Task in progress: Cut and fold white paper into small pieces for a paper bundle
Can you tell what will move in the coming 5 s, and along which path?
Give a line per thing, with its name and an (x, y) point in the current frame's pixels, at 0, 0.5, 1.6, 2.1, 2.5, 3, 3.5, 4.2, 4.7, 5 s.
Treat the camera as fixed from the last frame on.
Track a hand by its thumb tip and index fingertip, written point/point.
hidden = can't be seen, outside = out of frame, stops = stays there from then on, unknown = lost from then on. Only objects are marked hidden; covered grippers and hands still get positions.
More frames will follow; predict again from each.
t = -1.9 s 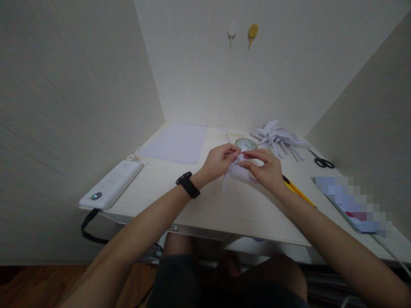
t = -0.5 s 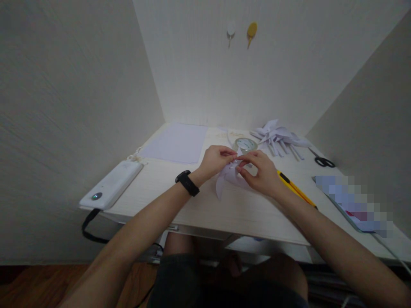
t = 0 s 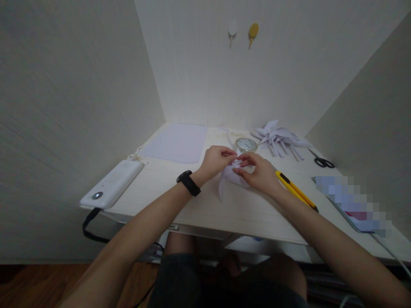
left hand: (235, 157)/(237, 157) (235, 156)/(236, 154) (235, 159)/(239, 157) (234, 158)/(238, 155) (234, 158)/(232, 152) (234, 157)/(234, 152) (233, 156)/(231, 154) (234, 158)/(232, 154) (233, 157)/(235, 153) (234, 151)/(231, 149)
right hand: (235, 169)/(237, 161) (236, 170)/(234, 166) (240, 164)/(243, 161) stops

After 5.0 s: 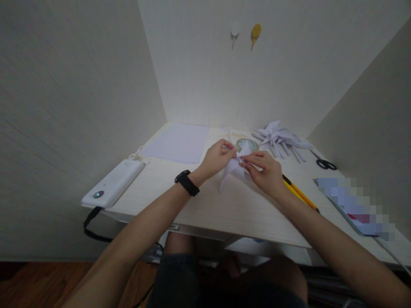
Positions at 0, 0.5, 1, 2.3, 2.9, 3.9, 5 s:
white paper pinwheel: (236, 166) (236, 166) (236, 167) (239, 171) (240, 158) (244, 154) (246, 153)
left hand: (235, 151)/(232, 150) (237, 154)/(230, 149) (234, 155)/(233, 151) (243, 170)/(240, 159) unknown
right hand: (242, 163)/(239, 160) (242, 165)/(237, 163) (242, 164)/(239, 160) (241, 164)/(241, 159) (252, 155)/(254, 153) (255, 156)/(250, 156) (258, 156)/(251, 156)

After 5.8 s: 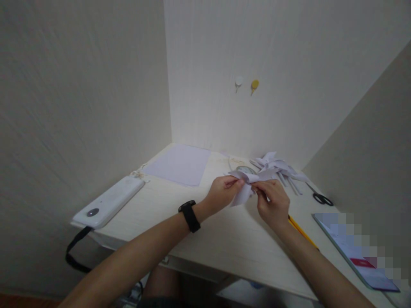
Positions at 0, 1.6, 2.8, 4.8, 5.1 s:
white paper pinwheel: (247, 182) (242, 184) (242, 190) (235, 182) (239, 190)
right hand: (258, 187)/(250, 187) (252, 190)/(250, 185) (253, 190)/(255, 183) (241, 204)/(237, 196) (261, 186)/(258, 178)

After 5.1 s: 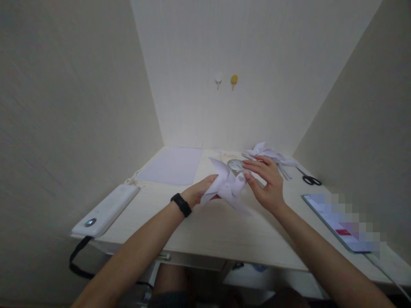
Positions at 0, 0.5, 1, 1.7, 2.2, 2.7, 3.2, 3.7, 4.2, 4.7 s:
white paper pinwheel: (227, 183) (229, 195) (230, 192) (227, 184) (225, 176) (214, 165) (213, 164) (212, 162) (222, 169) (231, 175)
left hand: (230, 190)/(232, 184) (230, 201)/(230, 197) (232, 194)/(231, 192) unknown
right hand: (245, 177)/(241, 169) (232, 195)/(234, 193) (233, 189)/(234, 186) (255, 163)/(259, 160) (232, 184)/(232, 183) (219, 198)/(225, 190) (227, 187)/(227, 185) (223, 186)/(226, 184) (236, 178)/(234, 178) (235, 180)/(233, 182)

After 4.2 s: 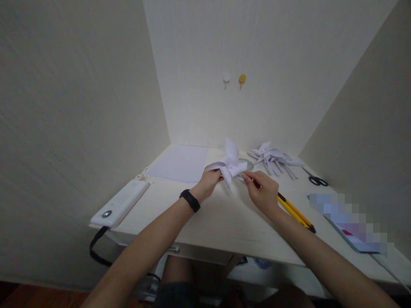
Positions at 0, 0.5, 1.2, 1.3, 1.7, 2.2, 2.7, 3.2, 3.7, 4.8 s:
white paper pinwheel: (230, 167) (238, 173) (238, 177) (238, 177) (237, 177) (235, 181) (235, 184) (235, 185) (234, 171) (239, 174)
left hand: (229, 169)/(227, 170) (234, 178)/(233, 181) (241, 180)/(241, 181) (241, 181)/(241, 182) (240, 181)/(241, 179) (237, 184)/(240, 180) (237, 189)/(241, 187) (238, 188)/(240, 188) (234, 175)/(233, 174) (239, 171)/(238, 170)
right hand: (244, 176)/(241, 176) (243, 178)/(240, 180) (242, 183)/(239, 185) (242, 184)/(239, 185) (242, 181)/(240, 183) (251, 175)/(254, 155) (244, 188)/(240, 171) (244, 187)/(241, 172) (248, 174)/(247, 173) (244, 178)/(243, 183)

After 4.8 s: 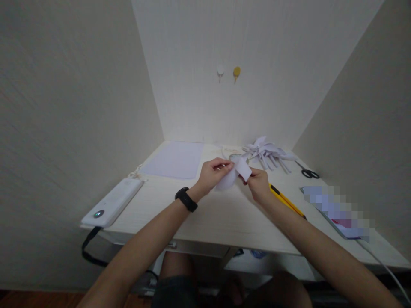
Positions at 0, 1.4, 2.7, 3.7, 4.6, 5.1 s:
white paper pinwheel: (234, 169) (246, 162) (257, 165) (257, 165) (246, 174) (246, 174)
left hand: (233, 166)/(233, 165) (229, 160)/(228, 168) (248, 167)/(253, 164) (248, 168)/(254, 163) (246, 168)/(247, 165) (244, 167)/(246, 165)
right hand: (239, 173)/(238, 178) (245, 169)/(246, 158) (258, 172)/(253, 161) (256, 171)/(255, 162) (254, 176)/(249, 168) (254, 175)/(249, 168)

